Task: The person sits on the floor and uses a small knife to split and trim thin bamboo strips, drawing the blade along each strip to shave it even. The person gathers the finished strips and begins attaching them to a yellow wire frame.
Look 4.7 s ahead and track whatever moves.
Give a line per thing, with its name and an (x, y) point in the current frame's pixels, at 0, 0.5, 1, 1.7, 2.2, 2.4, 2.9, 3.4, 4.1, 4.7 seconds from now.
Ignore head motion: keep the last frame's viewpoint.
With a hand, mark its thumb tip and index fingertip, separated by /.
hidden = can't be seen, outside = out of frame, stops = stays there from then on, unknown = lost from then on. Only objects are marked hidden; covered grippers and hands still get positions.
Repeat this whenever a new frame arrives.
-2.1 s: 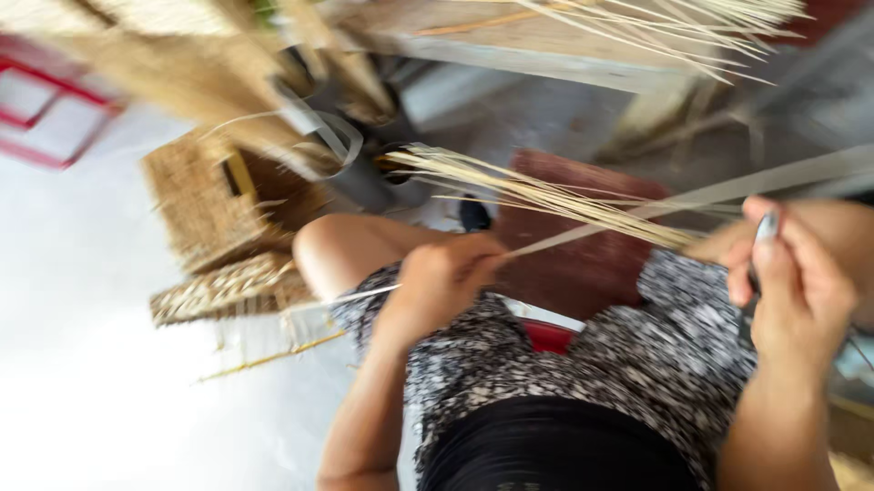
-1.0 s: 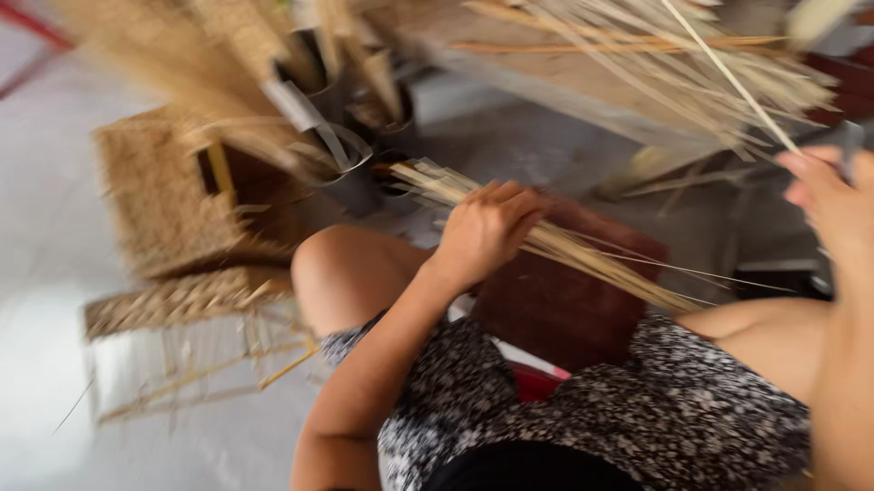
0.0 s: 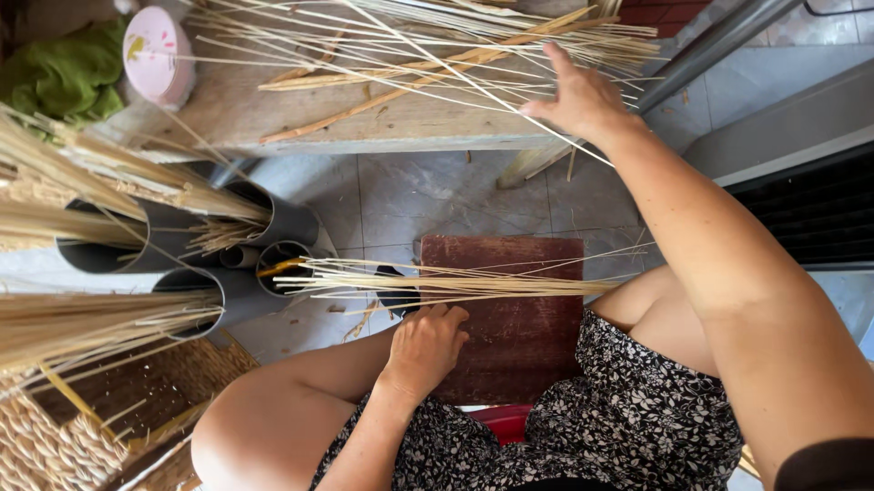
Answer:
small black-handled knife: hidden hidden (607, 70) (593, 85) (587, 76) (584, 71) (576, 57) (525, 231) (573, 191) (578, 193)
bunch of thin pale bamboo strips: (417, 61) (451, 30) (450, 35) (429, 29) (552, 26) (544, 14) outside (447, 115) (484, 138) (489, 144)
left hand: (464, 337)/(462, 318) (498, 301)/(497, 280) (495, 299)/(494, 277) (464, 333)/(462, 308) (455, 351)/(450, 327) (455, 353)/(449, 332) (480, 319)/(478, 297) (477, 156)/(470, 116) (500, 213)/(506, 203) (509, 222)/(512, 218)
right hand: (524, 115)/(550, 45) (524, 79)/(549, 1) (522, 59)/(533, 49) (504, 64)/(514, 45) outside unknown

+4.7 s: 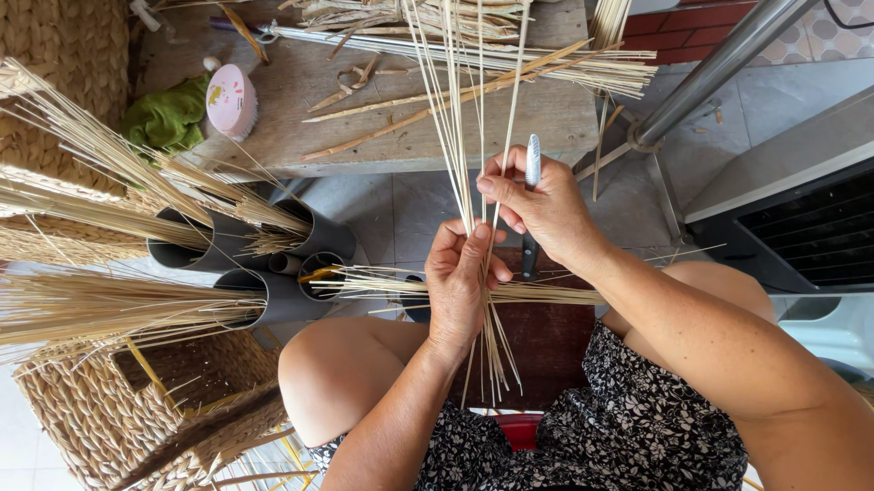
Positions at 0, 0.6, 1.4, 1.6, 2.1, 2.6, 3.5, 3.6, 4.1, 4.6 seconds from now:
small black-handled knife: (530, 207) (527, 217) (526, 223) (527, 224) (523, 228) (522, 230) (515, 232) stops
bunch of thin pale bamboo strips: (467, 170) (465, 179) (473, 184) (473, 185) (480, 187) (478, 189) (470, 190) (470, 190) (475, 191) (477, 192)
left hand: (479, 229)/(485, 227) (477, 236)/(484, 234) (471, 240)/(482, 229) (470, 241)/(485, 231) (472, 246)/(481, 231) (463, 246)/(477, 241) (452, 245)/(471, 247) (447, 244)/(467, 250) (450, 246)/(472, 243) (448, 248)/(470, 252)
right hand: (488, 181)/(487, 182) (486, 186)/(481, 183) (486, 188)/(478, 190) (480, 190)/(475, 198) (474, 194)/(474, 192) (478, 196)/(481, 204) (479, 194)/(480, 201) (472, 195)/(473, 200) (468, 198)/(467, 201) (472, 196)/(467, 191)

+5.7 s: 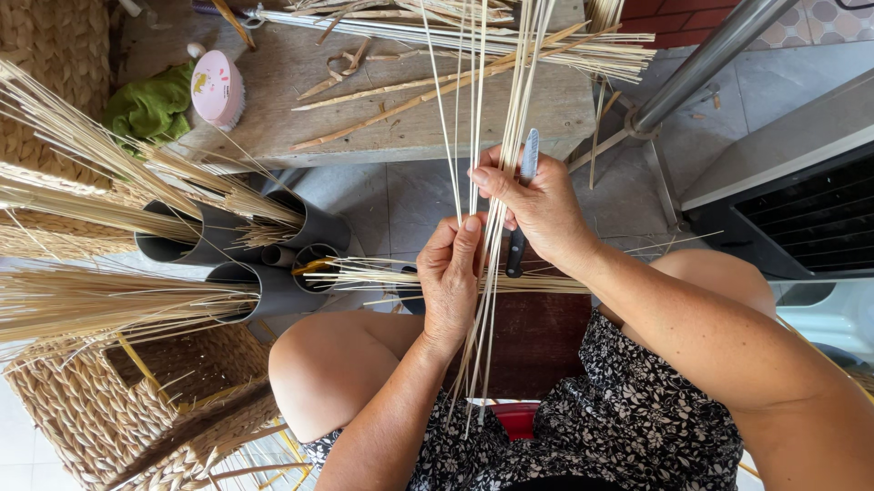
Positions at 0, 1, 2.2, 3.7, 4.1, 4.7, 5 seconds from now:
small black-handled knife: (523, 203) (522, 203) (514, 198) hidden hidden (556, 200) (628, 172)
thin bamboo strip: hidden hidden hidden hidden hidden (519, 209) (579, 204)
left hand: (470, 222)/(489, 224) (463, 221)/(485, 223) (469, 219)/(491, 218) (513, 215)/(495, 202) (432, 167)/(414, 147) (501, 191)/(490, 172) (534, 220)/(529, 213)
right hand: (483, 172)/(479, 174) (483, 170)/(482, 165) (477, 166)/(470, 156) unknown

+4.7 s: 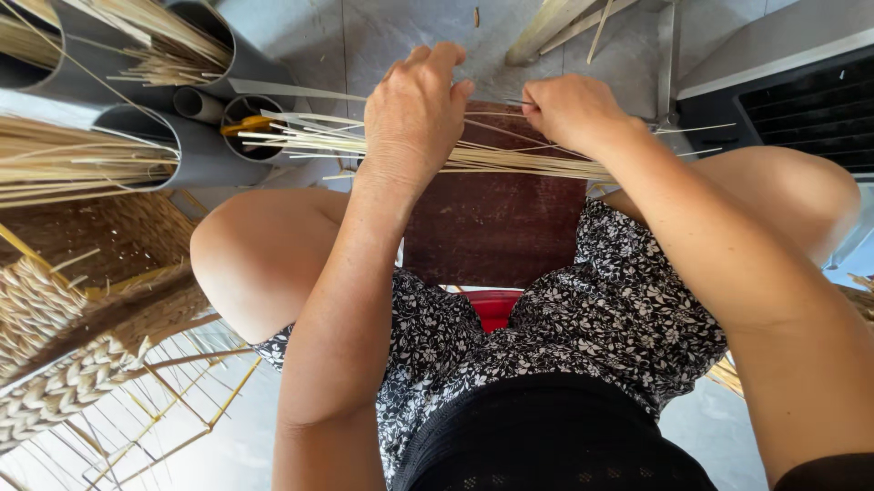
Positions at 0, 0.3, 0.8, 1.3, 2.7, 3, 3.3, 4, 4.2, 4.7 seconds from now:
small black-handled knife: (526, 104) (611, 79) (860, 8) outside (813, 59) (767, 92) outside (739, 90) (802, 65) (867, 38)
thin bamboo strip: (485, 112) (551, 113) (775, 8) (783, 46) (717, 5) (778, 38) (819, 32) (762, 35) (795, 26) (814, 19)
left hand: (468, 89)/(457, 63) (499, 126)/(494, 116) (644, 15)/(642, 8) (711, 67)/(714, 41) (695, 54)/(704, 52) (727, 94)/(728, 96) (712, 97)/(717, 100) (699, 86)/(704, 82) (695, 86)/(702, 79) (686, 89)/(690, 94)
right hand: (530, 116)/(534, 112) (604, 103)/(602, 100) (826, 20)/(829, 9) (850, 42)/(849, 37) (778, 78)/(761, 39) (766, 92)/(759, 35) outside (757, 78)/(740, 35) (777, 54)/(757, 26) (859, 26)/outside

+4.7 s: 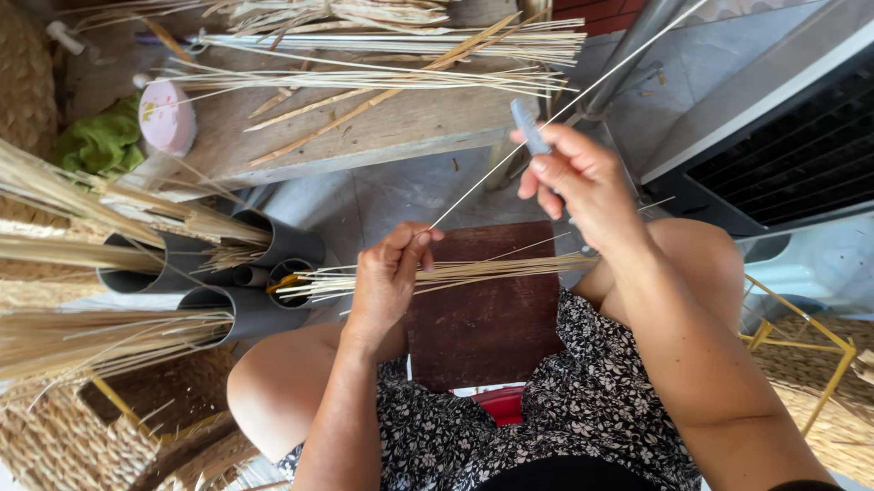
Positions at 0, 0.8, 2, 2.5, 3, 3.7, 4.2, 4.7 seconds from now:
small black-handled knife: (549, 169) (526, 199) (586, 177) (561, 177) (634, 155) (509, 216) (519, 212) (658, 125)
thin bamboo strip: (498, 166) (464, 164) (458, 161) (504, 166) (330, 177) (470, 180) (497, 169) (510, 141)
left hand: (426, 234)/(438, 235) (414, 222)/(425, 222) (413, 216)/(424, 218) (436, 225)/(446, 230) (344, 189)/(356, 182) (436, 204)/(451, 194) (452, 211)/(455, 201) (386, 202)/(390, 202)
right hand: (533, 164)/(515, 141) (525, 186)/(504, 152) (577, 151)/(565, 109) (547, 156)/(528, 134) (639, 115)/(627, 89) (492, 197)/(469, 169) (498, 195)/(476, 169) (659, 96)/(652, 61)

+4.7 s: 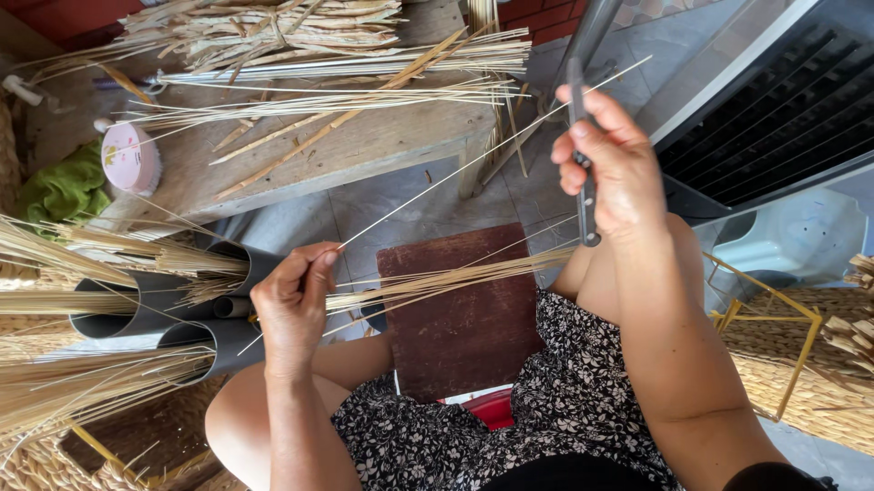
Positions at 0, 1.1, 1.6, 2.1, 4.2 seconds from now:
small black-handled knife: (582, 153) (530, 175) (635, 139) (470, 238) hidden
thin bamboo strip: (444, 180) (446, 184) (371, 178) (452, 197) hidden
left hand: (332, 250)/(336, 249) (360, 243)/(362, 242) (318, 236)/(320, 234) (397, 237)/(397, 234) (322, 187)/(318, 182)
right hand: (578, 127)/(569, 94) (521, 157)/(505, 132) (641, 99)/(640, 68) (454, 226)/(433, 204) (390, 152)/(410, 148)

